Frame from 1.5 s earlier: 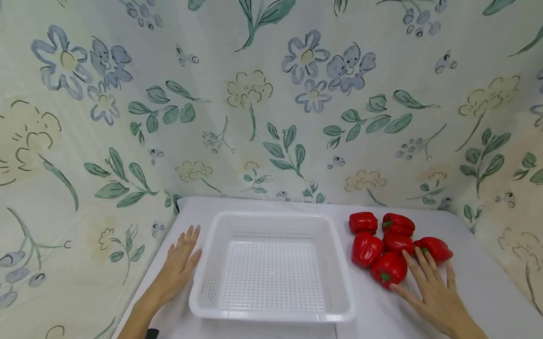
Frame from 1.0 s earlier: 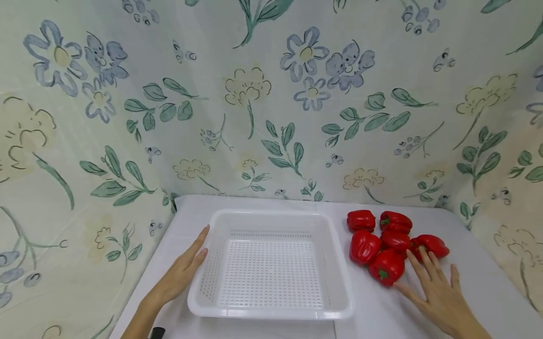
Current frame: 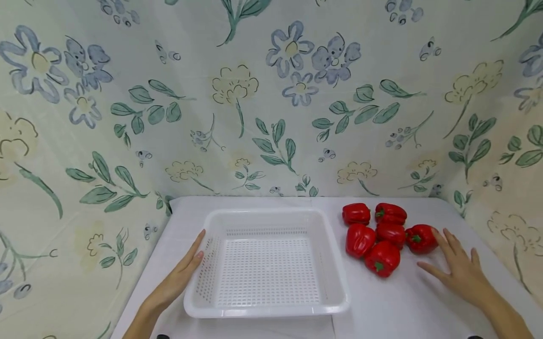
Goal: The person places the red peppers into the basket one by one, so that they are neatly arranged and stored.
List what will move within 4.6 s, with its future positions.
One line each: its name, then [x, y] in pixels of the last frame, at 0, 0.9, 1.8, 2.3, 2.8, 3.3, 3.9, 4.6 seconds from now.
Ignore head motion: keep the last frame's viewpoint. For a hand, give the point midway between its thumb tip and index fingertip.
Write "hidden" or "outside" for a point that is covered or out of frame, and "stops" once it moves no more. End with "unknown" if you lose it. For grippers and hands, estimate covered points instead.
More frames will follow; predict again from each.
red bell pepper: [422, 239] [421, 238] [426, 231] [394, 203] [333, 194] [273, 209] [235, 230] [226, 239]
right hand: [432, 245] [422, 236] [424, 228] [400, 199] [338, 188] [277, 206] [236, 228] [227, 236]

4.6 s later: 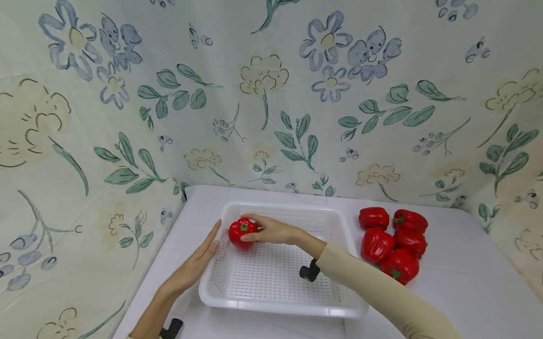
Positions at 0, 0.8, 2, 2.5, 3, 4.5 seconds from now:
right hand: [244, 230] [243, 226] [323, 207] [403, 221] [417, 258] [404, 267]

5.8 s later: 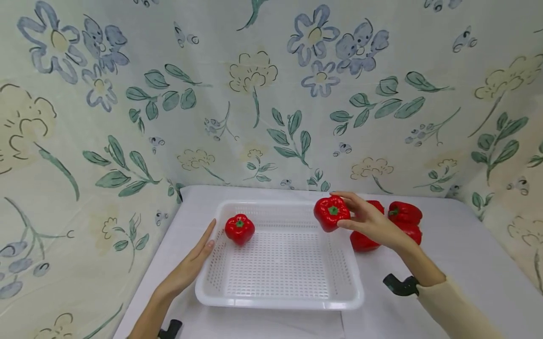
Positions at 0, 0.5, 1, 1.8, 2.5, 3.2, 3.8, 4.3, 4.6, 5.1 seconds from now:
red bell pepper: [332, 213] [295, 210] [278, 212] [270, 227] stops
right hand: [339, 210] [302, 206] [284, 208] [274, 221] [272, 224] [273, 223] [283, 216] [334, 193] [370, 197] [413, 219]

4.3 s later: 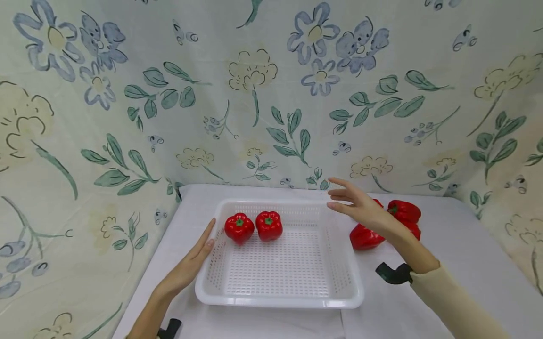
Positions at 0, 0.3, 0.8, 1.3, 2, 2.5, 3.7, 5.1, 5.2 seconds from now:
red bell pepper: [410, 232] [410, 232] [410, 232] [406, 234] [406, 233] [404, 218] [311, 210] [294, 231] [294, 231]
right hand: [334, 192] [370, 195] [412, 218] [417, 226] [417, 227] [412, 211] [311, 204] [293, 227] [293, 227]

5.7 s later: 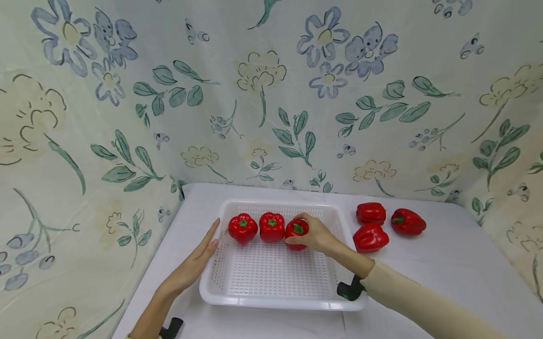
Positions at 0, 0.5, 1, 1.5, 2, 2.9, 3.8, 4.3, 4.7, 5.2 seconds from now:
red bell pepper: [408, 222] [408, 222] [408, 222] [408, 222] [408, 222] [409, 221] [409, 218] [398, 202] [363, 196] [304, 199]
right hand: [295, 231] [297, 229] [304, 224] [361, 212] [415, 209] [406, 217] [408, 215] [401, 196] [367, 190] [308, 194]

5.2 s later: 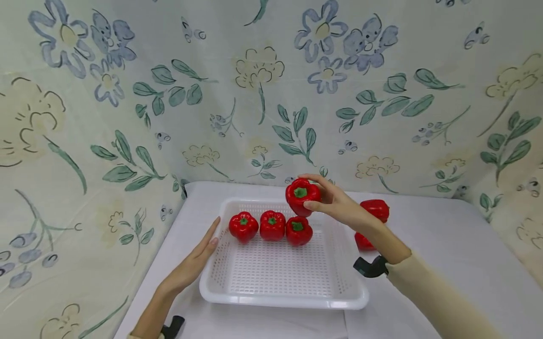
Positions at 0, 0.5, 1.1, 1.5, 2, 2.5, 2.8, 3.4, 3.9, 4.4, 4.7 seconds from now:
red bell pepper: [303, 197] [259, 227] [238, 258] [239, 263] stops
right hand: [307, 191] [259, 225] [240, 255] [240, 260] [240, 260] [266, 241] [315, 220] [403, 198] [392, 198] [385, 201] [384, 203]

